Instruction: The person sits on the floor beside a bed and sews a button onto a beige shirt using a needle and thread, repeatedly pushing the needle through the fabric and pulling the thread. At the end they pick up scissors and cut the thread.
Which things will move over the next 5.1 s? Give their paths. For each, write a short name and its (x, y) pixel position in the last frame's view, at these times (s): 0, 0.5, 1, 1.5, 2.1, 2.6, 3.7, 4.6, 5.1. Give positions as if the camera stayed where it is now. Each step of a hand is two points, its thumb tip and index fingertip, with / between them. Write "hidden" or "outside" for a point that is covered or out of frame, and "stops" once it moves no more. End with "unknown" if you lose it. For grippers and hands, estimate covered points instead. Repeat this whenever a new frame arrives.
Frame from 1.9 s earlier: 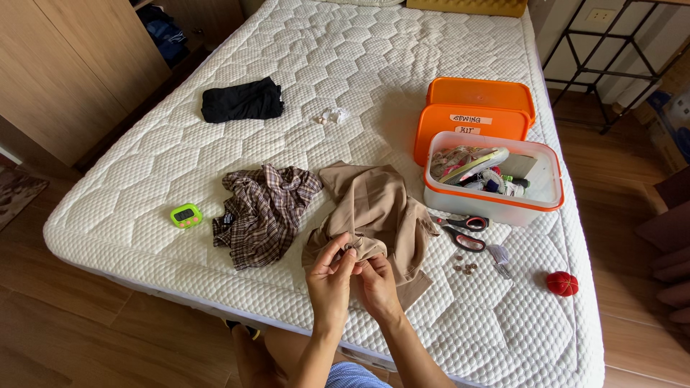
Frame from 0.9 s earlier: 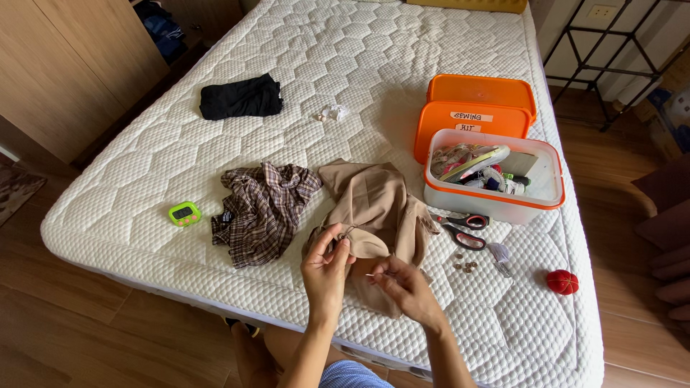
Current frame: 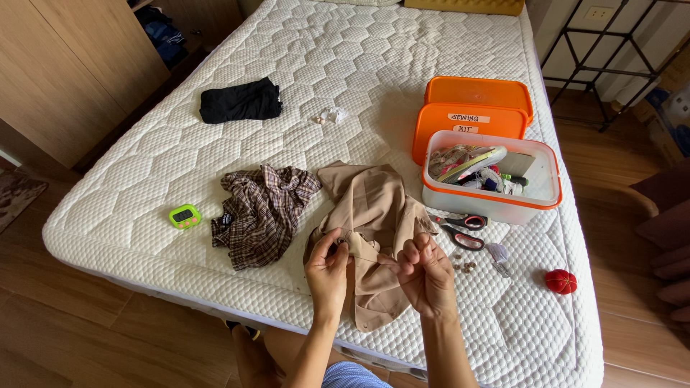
sewing needle with thread: (414, 241) (457, 222) (376, 244) (343, 270) (358, 269) (359, 275) (414, 255) (454, 239) (461, 242)
small dark button: (339, 241) (329, 242) (334, 243) (334, 243) (328, 243) (323, 243) (318, 245) (324, 244) (326, 247)
left hand: (344, 247)/(340, 232) (334, 247)/(330, 232) (339, 248)/(333, 231) (337, 248)/(332, 232) (333, 248)/(326, 232) (329, 248)/(322, 233) (323, 250)/(316, 236) (321, 250)/(321, 233) (318, 258)/(320, 247)
right hand: (430, 246)/(421, 242) (477, 235)/(470, 232) (378, 245)/(375, 252) (345, 273)/(355, 263) (360, 271)/(359, 270) (359, 277)/(357, 278) (433, 262)/(435, 262) (466, 256)/(460, 251) (476, 247)/(471, 242)

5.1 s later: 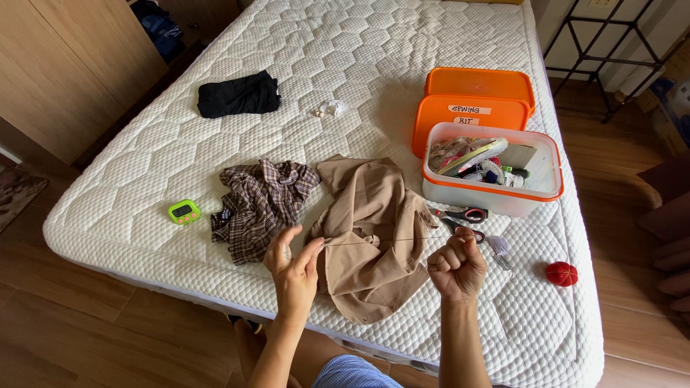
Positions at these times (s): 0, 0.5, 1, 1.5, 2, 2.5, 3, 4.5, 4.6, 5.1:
sewing needle with thread: (461, 235) (412, 233) (339, 258) (365, 252) (375, 247) (363, 253) (359, 256) (348, 265) stops
small dark button: (326, 241) (327, 242) (333, 250) (336, 251) (339, 252) (341, 253) (341, 251) (344, 256) (344, 256) (345, 264)
left hand: (317, 253)/(319, 241) (324, 244)/(324, 235) (329, 249)/(329, 242) (331, 261)/(328, 252) (338, 261)/(341, 260) (340, 260)/(341, 260) (338, 258)/(338, 253) (336, 262)/(337, 253) (336, 262)/(337, 253) (340, 272)/(339, 264)
right hand: (476, 240)/(471, 235) (413, 237)/(409, 233) (336, 266)/(344, 259) (365, 256)/(363, 251) (375, 250)/(376, 247) (373, 252)/(366, 249) (366, 257)/(360, 250) (350, 273)/(348, 269) (350, 273)/(347, 270) (347, 277)/(344, 274)

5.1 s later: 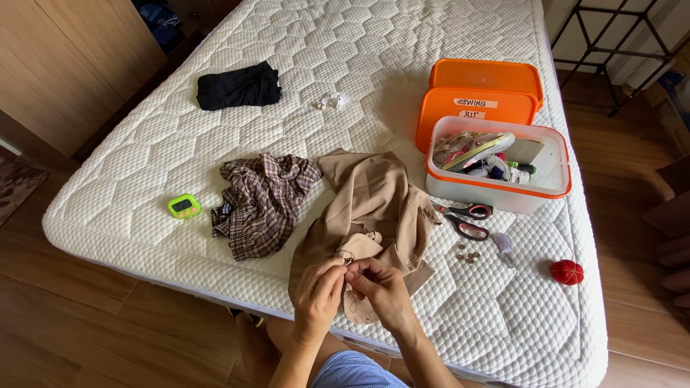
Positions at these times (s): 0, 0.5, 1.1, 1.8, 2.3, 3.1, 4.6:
sewing needle with thread: (347, 267) (352, 263) (350, 257) (348, 252) (352, 262) (355, 256) (398, 214)
left hand: (343, 270)/(341, 263) (344, 268)/(344, 256) (339, 263)/(336, 250) (337, 256)/(333, 243) (345, 264)/(343, 254) (338, 265)/(326, 261) (342, 255)/(341, 242)
right hand: (350, 275)/(346, 272) (353, 275)/(350, 271) (351, 272)/(348, 268) (349, 266)/(345, 263) (356, 272)/(353, 272) (357, 259)/(355, 259) (404, 207)/(399, 209)

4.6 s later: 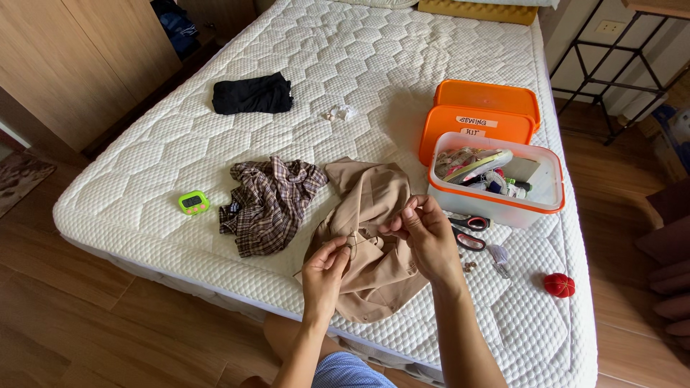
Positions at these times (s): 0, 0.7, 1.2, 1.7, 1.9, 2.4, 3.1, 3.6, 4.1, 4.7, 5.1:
sewing needle with thread: (403, 214) (459, 187) (350, 244) (350, 252) (356, 251) (371, 241) (404, 234) (417, 229) (420, 229) (418, 227) (401, 227)
left hand: (346, 253)/(345, 241) (335, 250)/(334, 240) (341, 251)/(342, 240) (341, 252)/(341, 240) (339, 255)/(339, 241) (341, 259)/(337, 242) (338, 262)/(333, 244) stops
right hand: (409, 208)/(405, 210) (462, 189)/(463, 190) (351, 250)/(352, 234) (354, 257)/(353, 251) (359, 251)/(357, 253) (376, 240)/(372, 244) (412, 233)/(405, 235) (421, 234)/(415, 235) (425, 234)/(419, 238) (425, 232)/(419, 235) (410, 229)/(397, 226)

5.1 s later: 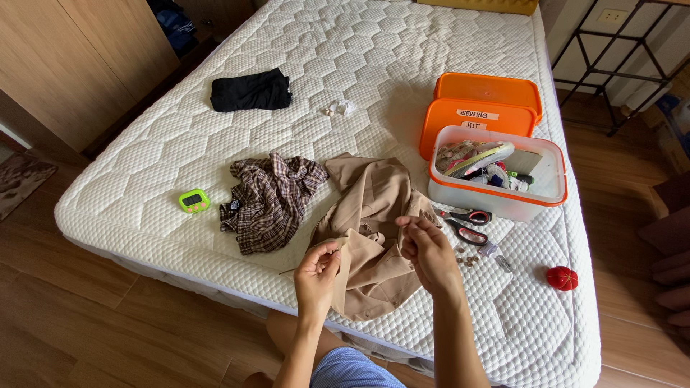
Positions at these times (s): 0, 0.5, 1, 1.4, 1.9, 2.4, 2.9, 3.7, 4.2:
sewing needle with thread: (401, 222) (359, 250) (348, 254) (348, 255) (350, 253) (350, 249) (349, 244) (352, 254) (352, 254)
left hand: (338, 256)/(336, 244) (342, 259)/(339, 243) (342, 258)/(340, 242) (343, 258)/(341, 241) (346, 259)/(344, 244) (347, 260)/(347, 243) (349, 258)/(346, 239) (351, 252)/(344, 235) (352, 251)/(346, 232)
right hand: (410, 224)/(397, 221) (366, 256)/(364, 248) (358, 262)/(354, 252) (360, 262)/(356, 253) (358, 262)/(354, 252) (352, 259)/(353, 251) (354, 245)/(359, 234) (345, 255)/(339, 247) (350, 257)/(338, 253)

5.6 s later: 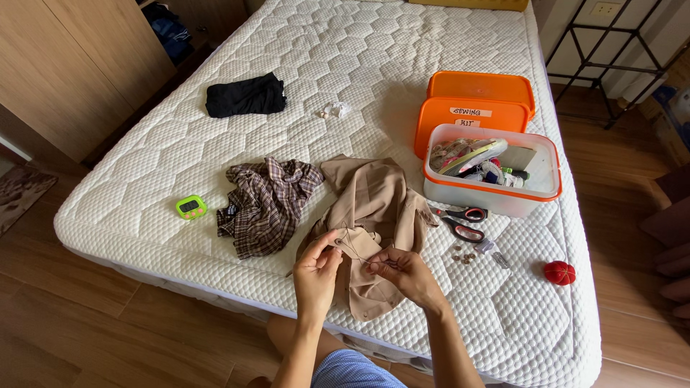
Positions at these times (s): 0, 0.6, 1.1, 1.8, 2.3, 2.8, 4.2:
sewing needle with thread: (368, 262) (362, 264) (364, 257) (371, 254) (400, 241) (437, 222) (334, 261)
left hand: (338, 252)/(335, 232) (335, 248)/(330, 233) (331, 247)/(328, 232) (323, 249)/(325, 236) (328, 254)/(328, 241) (321, 252)/(322, 240) (330, 254)/(329, 242)
right hand: (374, 266)/(371, 267) (372, 267)/(364, 265) (366, 259)/(362, 257) (373, 257)/(371, 256) (413, 236)/(415, 239) (454, 224)/(449, 220) (332, 268)/(338, 259)

